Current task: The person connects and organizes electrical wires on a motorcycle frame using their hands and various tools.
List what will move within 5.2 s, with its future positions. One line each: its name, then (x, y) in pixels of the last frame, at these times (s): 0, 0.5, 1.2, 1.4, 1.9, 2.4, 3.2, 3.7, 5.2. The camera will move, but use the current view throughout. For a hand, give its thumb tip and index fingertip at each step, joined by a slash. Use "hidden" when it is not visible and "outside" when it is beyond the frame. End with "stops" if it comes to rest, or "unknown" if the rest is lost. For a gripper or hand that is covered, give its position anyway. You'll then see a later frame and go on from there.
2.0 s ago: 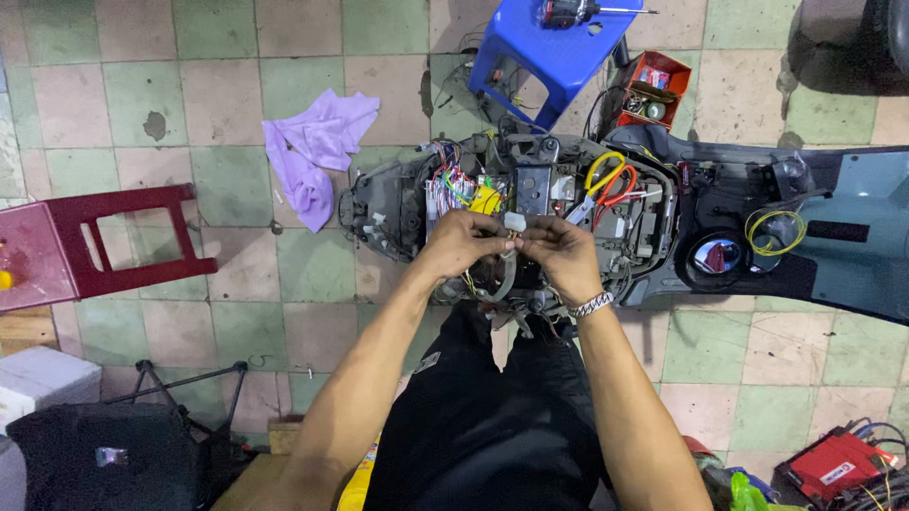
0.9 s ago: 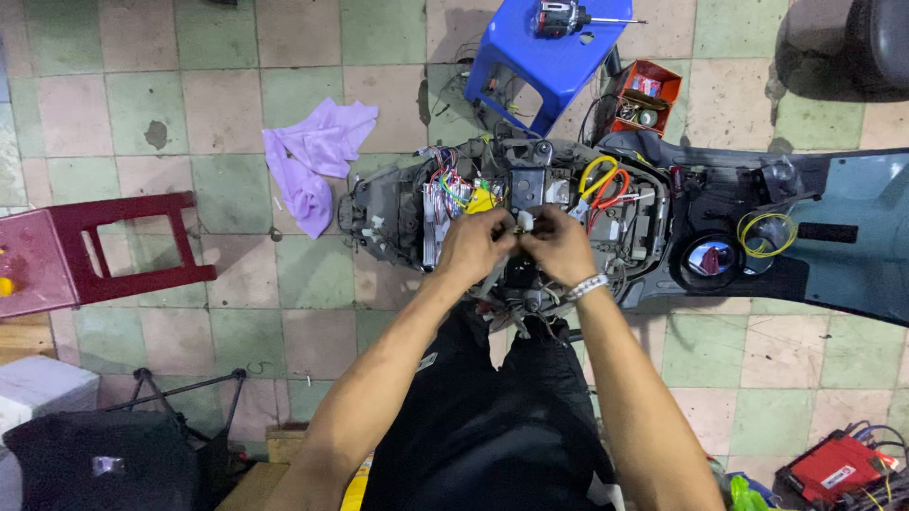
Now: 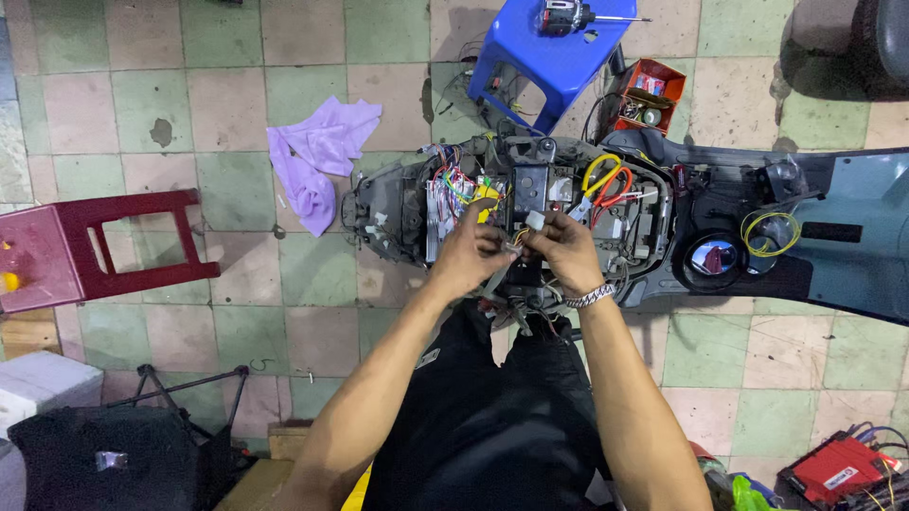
grey-sleeved wire harness with white connector: (511, 253) (514, 249) (511, 238) (505, 230) (468, 247) (466, 236) stops
long thin coloured wires: hidden hidden hidden hidden (479, 282) (491, 291) (471, 321) (475, 329) (523, 353)
left hand: (513, 257)/(489, 203) (514, 270)/(504, 244) (515, 255)/(504, 241) (511, 247)/(499, 234) (463, 221)/(459, 219) (451, 217)/(451, 212) (434, 282)/(431, 285) (437, 277)/(439, 277) (437, 295)/(427, 288)
right hand: (528, 235)/(530, 221) (538, 233)/(540, 220) (527, 212)/(539, 209) (512, 208)/(530, 204) (485, 285)/(484, 276) (499, 300)/(498, 285) (513, 375)/(509, 361) (516, 369)/(513, 376) (757, 464)/(741, 458)

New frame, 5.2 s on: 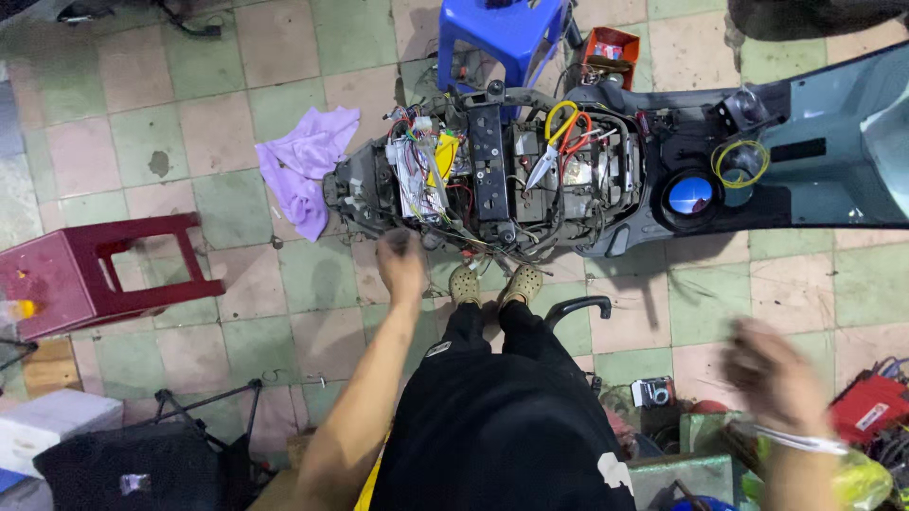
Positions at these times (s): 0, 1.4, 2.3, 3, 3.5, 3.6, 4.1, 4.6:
long thin coloured wires: (497, 270) (555, 291) (572, 331) (578, 342) (572, 355) (561, 355) (543, 310) (507, 304)
left hand: (413, 234)/(404, 232) (439, 246)/(446, 249) (518, 282)/(522, 288) (652, 434)/(652, 429) (610, 466)/(614, 460) (583, 446)/(590, 436) (513, 351)/(510, 336) (479, 269)/(486, 264)
right hand: (729, 329)/(714, 328) (640, 295)/(640, 317) (684, 303)/(675, 290) (531, 310)/(554, 246) (564, 280)/(563, 283) (572, 264)/(563, 269) (590, 284)/(582, 290) (527, 338)/(539, 359)

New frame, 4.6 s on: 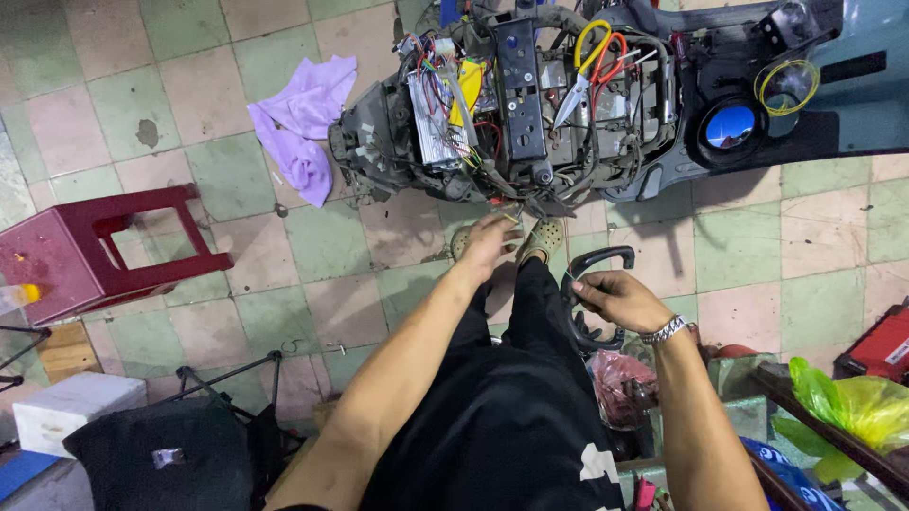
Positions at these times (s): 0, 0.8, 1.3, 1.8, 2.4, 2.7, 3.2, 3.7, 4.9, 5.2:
long thin coloured wires: (547, 253) (569, 225) (536, 257) (532, 239) (480, 192) (461, 166) (438, 147) (441, 142) (451, 135) (448, 136)
left hand: (512, 218)/(518, 212) (529, 183)/(527, 186) (512, 201)/(514, 186) (449, 191)/(487, 193) (527, 226)/(526, 214) (412, 139)/(408, 142) (440, 46)/(430, 24) (451, 68)/(447, 9) (458, 40)/(466, 27) (461, 44)/(472, 21)
right hand: (574, 287)/(587, 309) (592, 269)/(585, 267) (573, 304)/(565, 298) (580, 297)/(570, 294) (478, 202)/(483, 203) (454, 174)/(455, 190) (431, 154)/(436, 176) (437, 143)/(435, 155) (445, 133)/(449, 152) (442, 133)/(447, 155)

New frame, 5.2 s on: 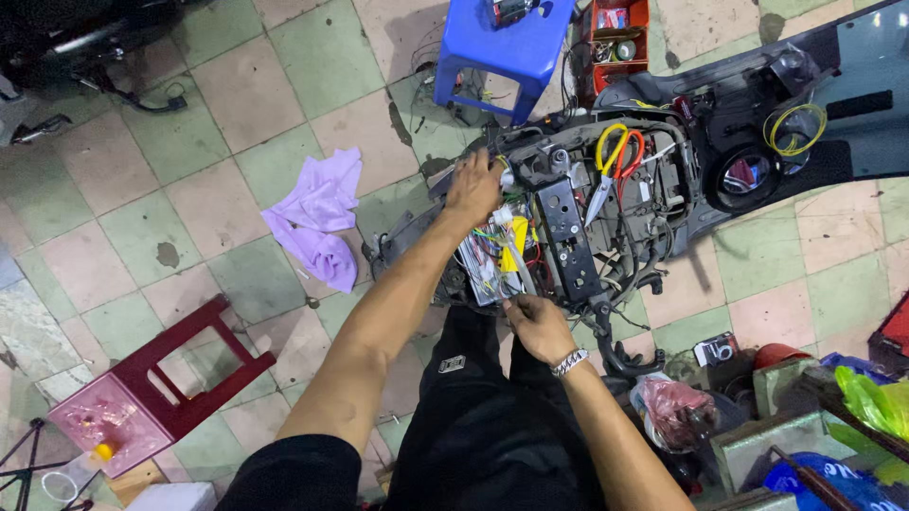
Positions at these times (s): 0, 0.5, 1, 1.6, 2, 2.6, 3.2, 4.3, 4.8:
left hand: (492, 183)/(498, 159) (479, 180)/(476, 150) (505, 189)/(503, 166) (472, 189)/(468, 178) (477, 182)/(474, 172) (454, 178)/(454, 169) (476, 138)/(478, 135) outside outside
right hand: (506, 304)/(512, 318) (504, 302)/(508, 312) (499, 309)/(501, 308) (483, 342)/(487, 330) (455, 339)/(458, 324) (356, 283)/(367, 275) (369, 180)/(378, 181) outside outside

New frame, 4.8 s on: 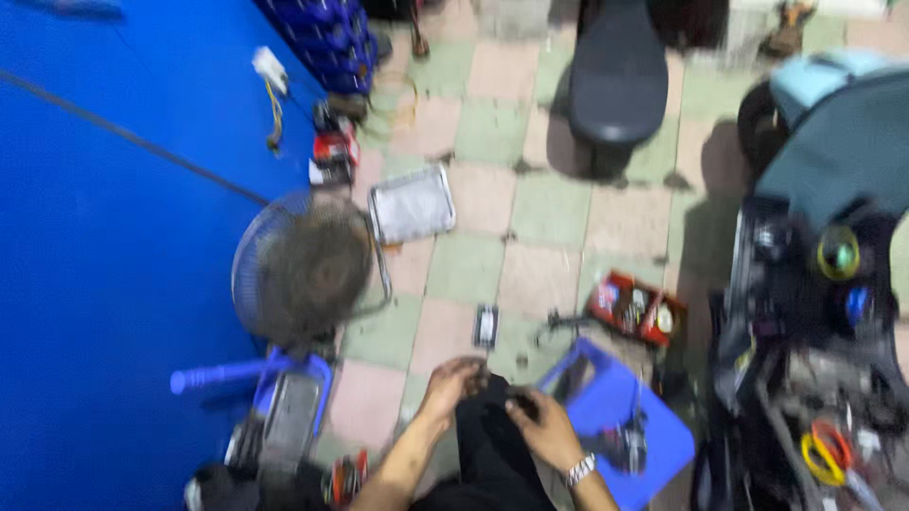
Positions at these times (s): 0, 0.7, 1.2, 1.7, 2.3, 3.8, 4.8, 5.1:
bunch of black zip ties: hidden hidden outside outside outside outside (491, 286) (552, 402)
blue plastic stool: (622, 426) (622, 426) (622, 426) (622, 426) (622, 426) (622, 426) (622, 426) (585, 393)
left hand: (474, 368)/(483, 363) (454, 21)/(460, 22) outside outside outside outside (565, 270)/(557, 268) (608, 361)/(644, 350)
right hand: (510, 406)/(511, 393) (478, 10)/(479, 7) outside outside outside outside (497, 276)/(493, 258) (555, 396)/(548, 386)

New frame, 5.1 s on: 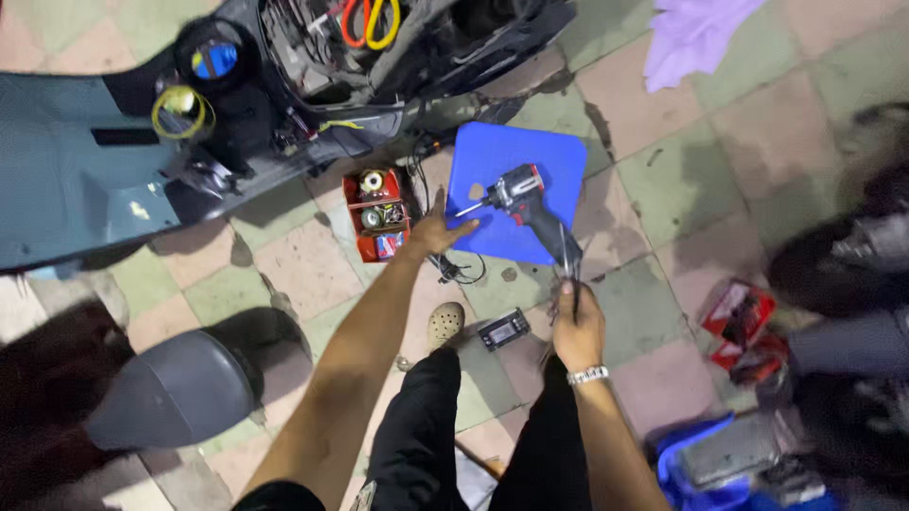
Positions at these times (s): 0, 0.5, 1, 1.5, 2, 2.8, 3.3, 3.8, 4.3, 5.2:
bunch of black zip ties: (572, 284) (718, 210) (814, 175) (535, 139) (493, 84) (465, 39) (478, 41) (461, 45) (480, 51) (449, 47)
blue plastic stool: (514, 194) (651, 188) (710, 168) (620, 116) stops
cordless impact driver: (528, 203) (672, 187) (762, 157) (733, 126) hidden hidden hidden hidden hidden hidden
thick black cable: hidden hidden hidden outside outside (525, 4) (529, 14) (516, 11) stops
left hand: (471, 222)/(431, 187) (627, 225)/(578, 202) (699, 234)/(644, 198) (525, 148)/(531, 154) (482, 153)/(482, 155) (428, 81)/(420, 80) (439, 85)/(433, 67) (422, 64)/(409, 56) (428, 61)/(414, 59) (428, 64)/(405, 58)
right hand: (564, 289)/(556, 296) (707, 207)/(710, 195) (800, 171)/(794, 176) (544, 153)/(544, 170) (471, 91)/(483, 96) (451, 37)/(455, 39) (460, 45)/(478, 64) (443, 67)/(451, 57) (468, 59)/(471, 63) (437, 52)/(438, 48)

